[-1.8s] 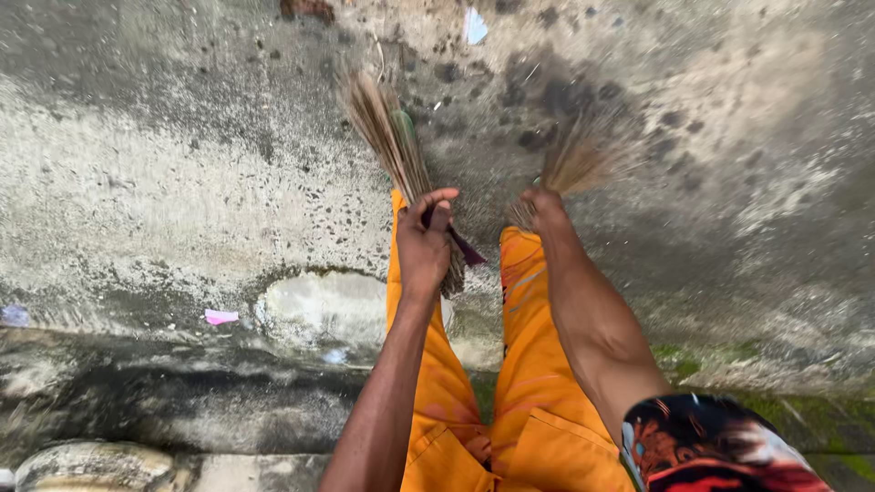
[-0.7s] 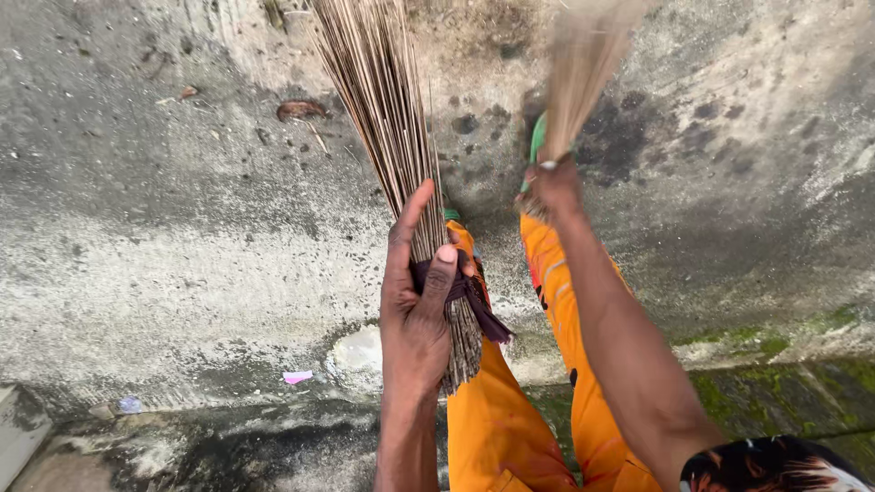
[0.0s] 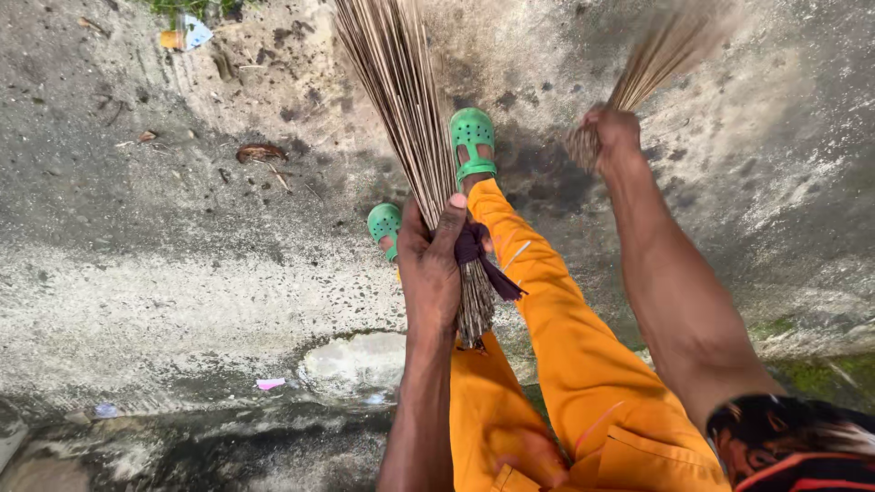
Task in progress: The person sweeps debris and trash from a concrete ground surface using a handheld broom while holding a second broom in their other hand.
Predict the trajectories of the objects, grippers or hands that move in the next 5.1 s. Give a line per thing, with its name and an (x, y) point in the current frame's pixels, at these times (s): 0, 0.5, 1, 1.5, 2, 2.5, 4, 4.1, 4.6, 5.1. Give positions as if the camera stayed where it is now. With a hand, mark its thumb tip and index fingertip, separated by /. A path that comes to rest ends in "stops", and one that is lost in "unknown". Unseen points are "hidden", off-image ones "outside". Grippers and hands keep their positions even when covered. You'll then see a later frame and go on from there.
stick broom with purple tie: (431, 171) (408, 86) outside outside outside hidden hidden hidden hidden hidden
stick broom with white band: (640, 79) (417, 5) outside outside outside outside hidden hidden hidden hidden
small pink wrapper: hidden (188, 66) (173, 119) stops
left hand: (455, 202)/(453, 199) (468, 152)/(462, 151) outside outside outside unknown
right hand: (584, 117)/(581, 118) (435, 109)/(438, 60) outside outside outside outside outside outside unknown

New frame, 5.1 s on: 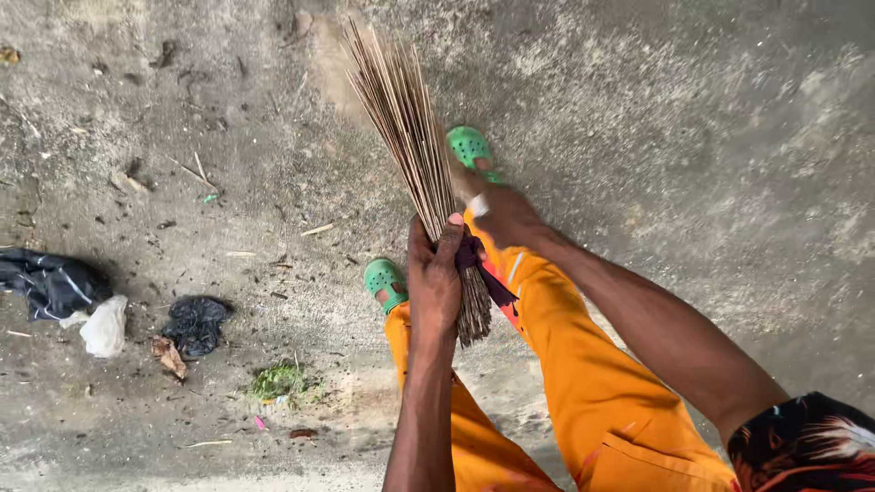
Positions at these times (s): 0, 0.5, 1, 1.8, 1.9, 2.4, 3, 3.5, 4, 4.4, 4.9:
stick broom with purple tie: (429, 189) (518, 75) (487, 56) outside outside outside outside outside outside outside (111, 196)
stick broom with white band: (410, 126) (401, 32) outside outside outside outside outside outside outside outside (328, 79)
left hand: (453, 219)/(450, 216) (556, 107)/(544, 110) (517, 72)/(516, 80) (271, 10)/(289, 28) outside/(252, 11) outside outside outside outside outside (105, 188)/(127, 168)
right hand: (480, 210)/(478, 165) (489, 111)/(488, 92) outside outside outside (340, 22)/outside outside outside outside outside (346, 54)/(333, 52)

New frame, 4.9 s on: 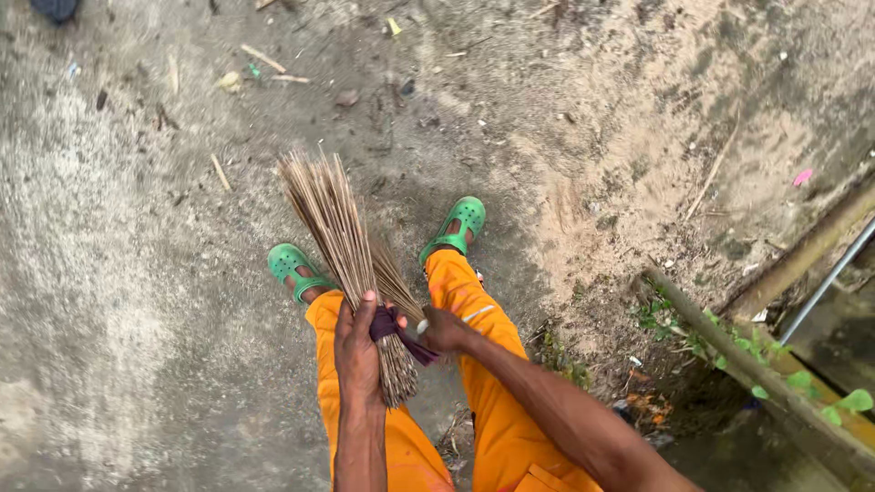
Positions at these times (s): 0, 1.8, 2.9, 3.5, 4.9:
stick broom with purple tie: (355, 273) outside outside outside outside
stick broom with white band: (394, 290) (177, 190) outside outside outside
left hand: (367, 293)/(376, 294) outside/(6, 428) outside outside outside
right hand: (410, 317)/(408, 291) (215, 200)/(223, 224) outside outside outside

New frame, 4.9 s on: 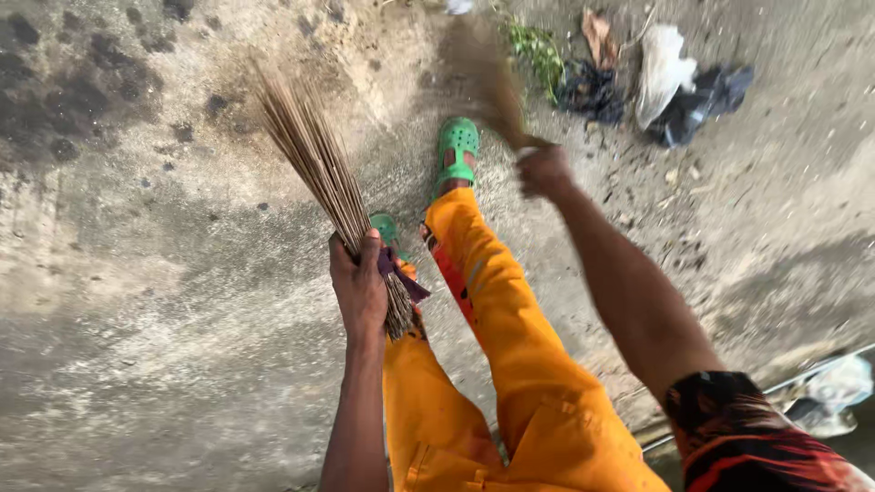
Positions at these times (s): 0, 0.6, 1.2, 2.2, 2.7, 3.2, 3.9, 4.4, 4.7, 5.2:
stick broom with purple tie: (342, 205) (286, 152) outside outside outside outside hidden hidden hidden hidden
stick broom with white band: (502, 102) (372, 130) (433, 13) outside outside outside outside outside outside hidden
crumpled black plastic bag: (591, 92) (586, 84) (588, 71) stops
white plastic bag: (662, 72) (661, 56) (651, 39) stops
green weed clump: (536, 55) outside outside stops
pale blue paper scrap: (459, 5) outside outside stops
left hand: (374, 231)/(368, 236) (330, 168)/(331, 180) outside/(204, 18) outside outside outside unknown
right hand: (515, 164)/(514, 146) (429, 167)/(430, 165) (444, 115)/(455, 99) (293, 11)/outside outside outside outside outside outside unknown

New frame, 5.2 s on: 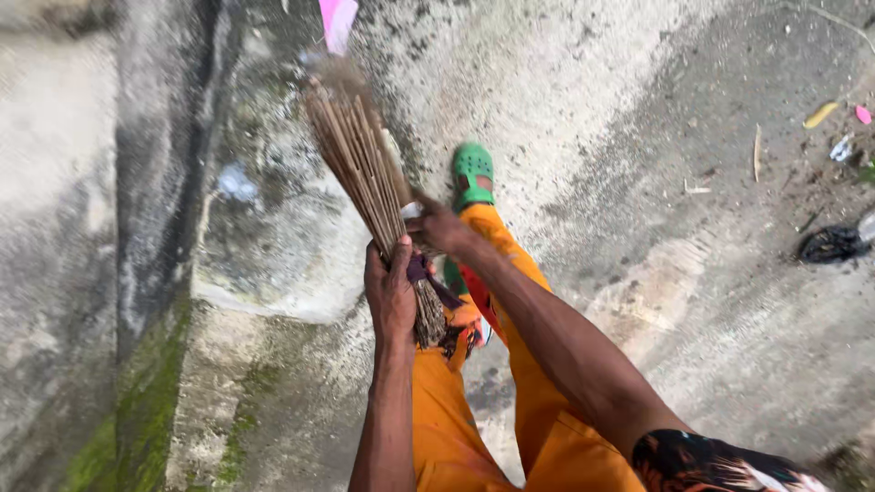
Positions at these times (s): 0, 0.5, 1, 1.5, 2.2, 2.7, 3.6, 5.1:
stick broom with purple tie: (380, 212) (331, 128) (276, 50) outside outside outside outside outside
stick broom with white band: (399, 180) (554, 81) (408, 82) (341, 78) outside outside outside outside
pink paper piece: (336, 22) (336, 22) (351, 5) outside stops
left hand: (404, 239)/(407, 240) (344, 139)/(351, 147) (295, 79)/(303, 94) (313, 23)/(306, 41) outside outside outside outside
right hand: (416, 222)/(417, 196) (512, 129)/(519, 120) (388, 151)/(402, 150) (354, 138)/(370, 120) (505, 17)/(528, 0) outside outside outside

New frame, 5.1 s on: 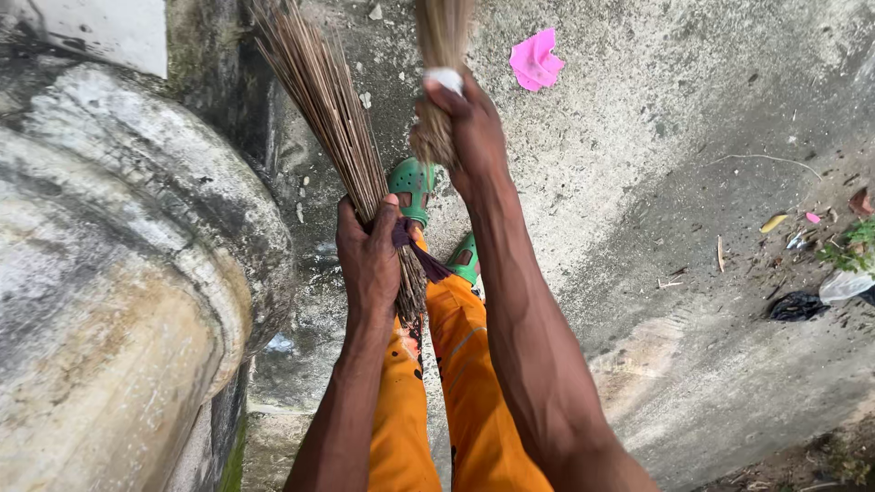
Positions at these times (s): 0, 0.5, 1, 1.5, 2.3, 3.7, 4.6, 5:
stick broom with purple tie: (362, 171) (391, 148) (496, 133) (600, 220) (742, 269) outside outside outside
stick broom with white band: (442, 48) (572, 107) (592, 146) (595, 231) (787, 269) (619, 361) (736, 311) (693, 385)
pink paper piece: (536, 60) (536, 60) (579, 70) hidden hidden hidden hidden outside
left hand: (390, 200)/(383, 196) (417, 170)/(405, 174) (522, 174)/(484, 159) (627, 262)/(567, 224) (748, 307)/(720, 294) outside (872, 443)/(865, 434) outside
right hand: (433, 91)/(433, 74) (526, 136)/(532, 127) (575, 212)/(586, 199) (592, 290)/(596, 274) (765, 295)/(791, 279) (627, 343)/(621, 338) (746, 314)/(734, 302) (694, 373)/(676, 382)

